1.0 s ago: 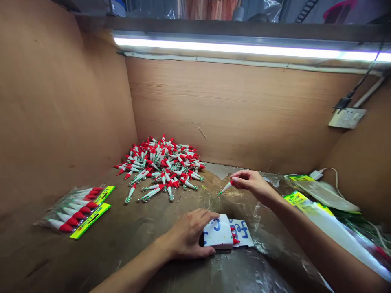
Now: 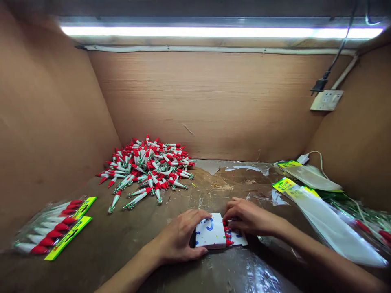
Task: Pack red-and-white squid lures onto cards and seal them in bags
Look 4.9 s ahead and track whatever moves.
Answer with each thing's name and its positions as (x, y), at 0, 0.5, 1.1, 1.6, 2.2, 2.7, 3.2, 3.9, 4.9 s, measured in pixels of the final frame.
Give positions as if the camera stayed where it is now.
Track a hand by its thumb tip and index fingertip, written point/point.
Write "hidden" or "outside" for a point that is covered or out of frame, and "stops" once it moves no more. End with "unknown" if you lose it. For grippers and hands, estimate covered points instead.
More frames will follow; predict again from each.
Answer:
white card sleeve with blue lettering: (217, 232) (214, 238) (214, 240) (219, 233) (230, 241) (232, 242) (230, 245) (228, 249) (228, 249)
clear bag with yellow header: hidden hidden hidden hidden hidden (312, 206) (303, 201) (206, 201) (174, 195)
red-and-white squid lure: hidden (166, 175) (200, 175) (241, 209) (236, 225) hidden hidden hidden hidden
left hand: (203, 253)/(213, 219) (204, 261)/(208, 228) (203, 266)/(212, 225) (203, 251)/(214, 220) (214, 263)/(224, 228) (210, 263)/(221, 230) (210, 247)/(217, 219) (188, 205)/(199, 198) unknown
right hand: (228, 223)/(226, 225) (166, 180)/(169, 175) (193, 168)/(194, 168) (255, 205)/(251, 204) (237, 227)/(236, 228) (291, 194)/(295, 195) (293, 177)/(294, 186) (209, 219)/(208, 218) (214, 200)/(210, 207)

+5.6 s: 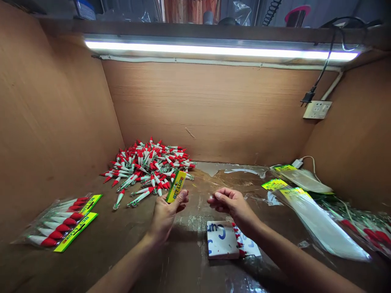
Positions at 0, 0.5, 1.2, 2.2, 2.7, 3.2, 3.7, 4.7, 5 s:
white card sleeve with blue lettering: (227, 240) (227, 240) (220, 247) (241, 226) (224, 228) (220, 229) stops
clear bag with yellow header: (191, 189) (195, 186) (192, 218) (173, 219) (168, 223) (167, 224) (171, 225) (180, 222) (183, 223)
left hand: (187, 194)/(189, 192) (189, 193)/(188, 194) (201, 231)/(202, 202) (195, 234)/(199, 205) (199, 247)/(205, 211) (202, 258)/(207, 206) (209, 255)/(212, 208) (206, 231)/(210, 233) (214, 246)/(214, 245)
right hand: (215, 193)/(211, 197) (217, 190)/(210, 195) (207, 232)/(201, 230) (246, 242)/(241, 215) (238, 247)/(224, 216) (233, 243)/(219, 216) (225, 252)/(217, 210) (225, 251)/(216, 209) (224, 253)/(212, 226)

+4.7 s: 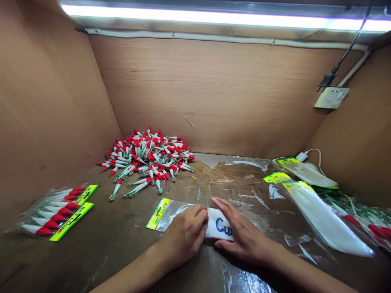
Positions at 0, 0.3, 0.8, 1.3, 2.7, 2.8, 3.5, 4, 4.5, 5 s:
white card sleeve with blue lettering: (218, 225) (217, 224) (218, 225) (230, 209) (239, 193) (228, 194) (216, 175) (232, 173) (248, 166) (242, 161)
clear bag with yellow header: (177, 215) (180, 216) (179, 216) (196, 214) (226, 216) (221, 214) (221, 206) (229, 220) (226, 221) (228, 226)
left hand: (204, 225)/(208, 227) (212, 240)/(212, 239) (212, 247)/(216, 206) (234, 235)/(235, 188) (239, 222)/(237, 187) (239, 222)/(237, 187) (220, 185)/(224, 169) (213, 189)/(232, 182) (210, 187)/(224, 174) (213, 187)/(228, 176)
right hand: (223, 244)/(215, 203) (222, 247)/(210, 219) (218, 251)/(211, 216) (222, 224)/(225, 170) (246, 207)/(237, 154) (246, 203)/(240, 146) (241, 177)/(242, 144) (241, 166)/(236, 156) (248, 159)/(249, 146) (227, 184)/(220, 175)

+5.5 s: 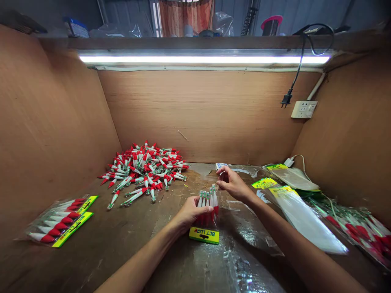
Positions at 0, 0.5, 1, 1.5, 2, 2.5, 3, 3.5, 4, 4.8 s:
clear bag with yellow header: (206, 213) (207, 214) (206, 214) (206, 216) (205, 217) (205, 217) (204, 218) (203, 220) (201, 232) (210, 229)
left hand: (213, 209)/(212, 206) (215, 212)/(214, 210) (213, 210)/(212, 208) (211, 209)/(212, 206) (210, 211)/(209, 209) (209, 208)/(210, 206) (207, 198)/(212, 200) (200, 189)/(207, 191) (205, 196)/(210, 199) (202, 189)/(209, 190)
right hand: (219, 183)/(218, 175) (220, 185)/(213, 186) (222, 187)/(216, 190) (223, 188)/(214, 192) (222, 188)/(213, 191) (221, 189)/(213, 195) (218, 188)/(212, 179) (215, 186)/(209, 176) (208, 194)/(203, 193) unknown

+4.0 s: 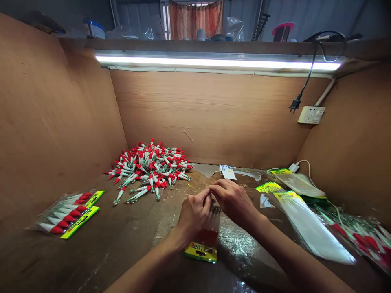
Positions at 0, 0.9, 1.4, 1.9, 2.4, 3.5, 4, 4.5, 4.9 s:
clear bag with yellow header: (206, 231) (216, 229) (220, 236) (223, 244) (221, 248) (224, 254) (225, 255) (226, 258) (226, 262)
left hand: (211, 197)/(216, 200) (209, 189)/(214, 191) (215, 196)/(220, 197) (221, 202)/(225, 204) (223, 204)/(228, 208) (223, 220)/(222, 222) (224, 238)/(228, 214) (221, 245)/(227, 233) (213, 232)/(211, 211)

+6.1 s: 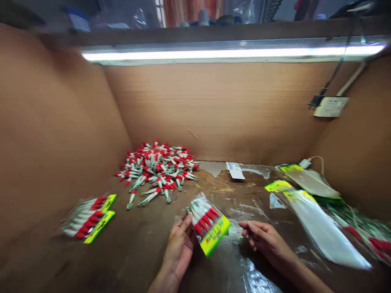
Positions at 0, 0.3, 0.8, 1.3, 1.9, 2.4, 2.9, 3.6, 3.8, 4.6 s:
white card sleeve with blue lettering: (235, 171) (235, 171) (235, 171) (214, 182) (205, 219) (205, 223) (217, 225) (220, 231) (216, 222) (207, 214)
clear bag with yellow header: (207, 222) (104, 192) (98, 194) stops
red-and-white squid lure: hidden hidden hidden (143, 201) (143, 201) (141, 202) (176, 174) (232, 191) (231, 190) (212, 216)
red-and-white squid lure: hidden hidden hidden hidden hidden hidden (177, 187) (219, 200) stops
left hand: (192, 217)/(190, 213) (115, 201)/(114, 197) (191, 193)/(190, 185) (200, 217)/(191, 187) (202, 225)/(197, 208) (204, 226)/(198, 208) (209, 242)/(209, 210) (213, 247)/(219, 215) (211, 234)/(214, 206) (203, 226)/(209, 201)
right hand: (249, 225)/(239, 227) (248, 236)/(238, 232) (248, 207)/(242, 201) (220, 183)/(216, 175) (151, 197)/(148, 195) (146, 195)/(145, 196) (177, 183)/(180, 181) (239, 195)/(232, 195) (240, 198)/(237, 199) (218, 225)/(213, 220)

